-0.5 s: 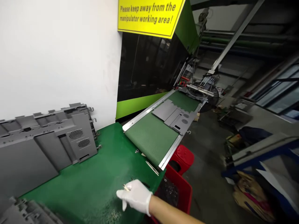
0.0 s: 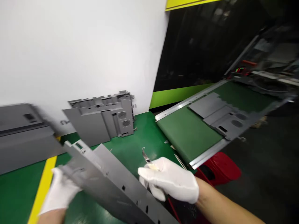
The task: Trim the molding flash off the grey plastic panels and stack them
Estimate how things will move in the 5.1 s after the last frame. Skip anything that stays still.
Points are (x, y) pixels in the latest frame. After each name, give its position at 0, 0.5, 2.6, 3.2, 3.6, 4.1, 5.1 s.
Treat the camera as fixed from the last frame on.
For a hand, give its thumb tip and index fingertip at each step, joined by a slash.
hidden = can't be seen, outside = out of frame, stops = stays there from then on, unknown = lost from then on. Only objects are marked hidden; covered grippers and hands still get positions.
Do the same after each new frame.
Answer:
grey plastic panel: hidden outside (106, 208) (100, 207) (100, 205) (100, 198) (101, 198)
white-handled trimming knife: (148, 161) (93, 185) outside (85, 155) (82, 149) stops
right hand: (138, 172)/(156, 198) (75, 212)/(92, 209) outside (83, 154)/(103, 157) (77, 148)/(98, 148) (75, 147)/(96, 144) (77, 149)/(99, 146)

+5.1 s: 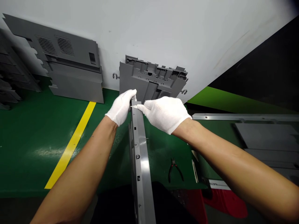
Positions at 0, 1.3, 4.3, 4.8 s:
grey plastic panel: (141, 163) (133, 151) hidden (75, 86)
white-handled trimming knife: (137, 107) (161, 93) hidden (174, 147)
left hand: (136, 91)/(133, 101) (136, 89)/(138, 95) unknown
right hand: (136, 107)/(149, 113) (160, 93)/(160, 103) unknown

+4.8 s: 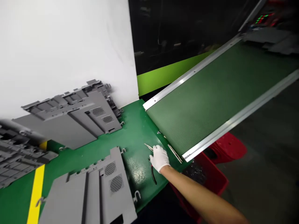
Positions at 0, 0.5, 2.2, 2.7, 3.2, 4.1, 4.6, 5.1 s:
grey plastic panel: hidden (96, 194) hidden (118, 190) (121, 186) hidden hidden (120, 185)
red and black side cutters: (153, 173) (157, 170) (148, 188) (148, 185) (160, 192) (170, 190) (149, 193) (148, 190)
right hand: (151, 158)/(153, 152) (160, 180)/(158, 177) (153, 194)/(154, 193) (155, 191)/(155, 190) (162, 198)/(163, 201) (174, 194)/(174, 197) (158, 199)/(157, 198) (155, 197)/(154, 195)

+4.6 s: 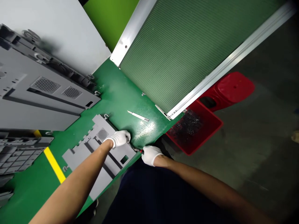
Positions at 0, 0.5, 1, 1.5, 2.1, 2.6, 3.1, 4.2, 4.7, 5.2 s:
grey plastic panel: hidden (88, 161) (89, 159) (92, 151) (98, 156) (94, 148) (93, 149) (95, 138) hidden hidden
red and black side cutters: (140, 151) (137, 149) (136, 149) (150, 147) (114, 127) (110, 123) (109, 123) (153, 141) (153, 142) (141, 148)
right hand: (144, 155)/(145, 154) (141, 154)/(142, 152) (139, 153)/(141, 153) (149, 151)/(151, 153) (109, 127)/(120, 132) (105, 123)/(115, 128) (105, 122)/(115, 127) (152, 141)/(151, 151) (152, 143)/(152, 153) (138, 149)/(145, 155)

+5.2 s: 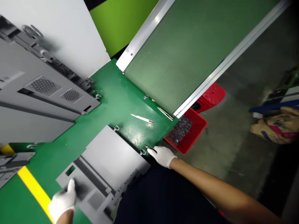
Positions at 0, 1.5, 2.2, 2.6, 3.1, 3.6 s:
grey plastic panel: hidden (112, 166) (108, 167) (113, 166) (109, 160) (108, 158)
red and black side cutters: (150, 149) (145, 153) (152, 150) (145, 145) (118, 133) (118, 130)
right hand: (149, 150)/(154, 156) (144, 155)/(149, 157) (152, 151)/(156, 158) (145, 145)/(147, 152) (115, 132)/(123, 139) (115, 132)/(124, 136)

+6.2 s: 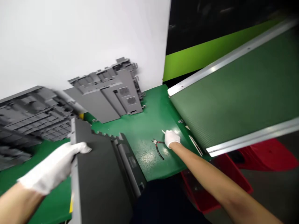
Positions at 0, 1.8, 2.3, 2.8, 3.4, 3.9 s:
grey plastic panel: (105, 174) (101, 194) (103, 193) (97, 185) (81, 192) (86, 190)
white-handled trimming knife: (164, 133) hidden hidden hidden (90, 135) (92, 135)
left hand: (89, 149)/(89, 152) (84, 134)/(84, 130) (86, 133)/(86, 128) (81, 128)/(85, 128) (61, 127)/(74, 132) (67, 125)/(78, 131)

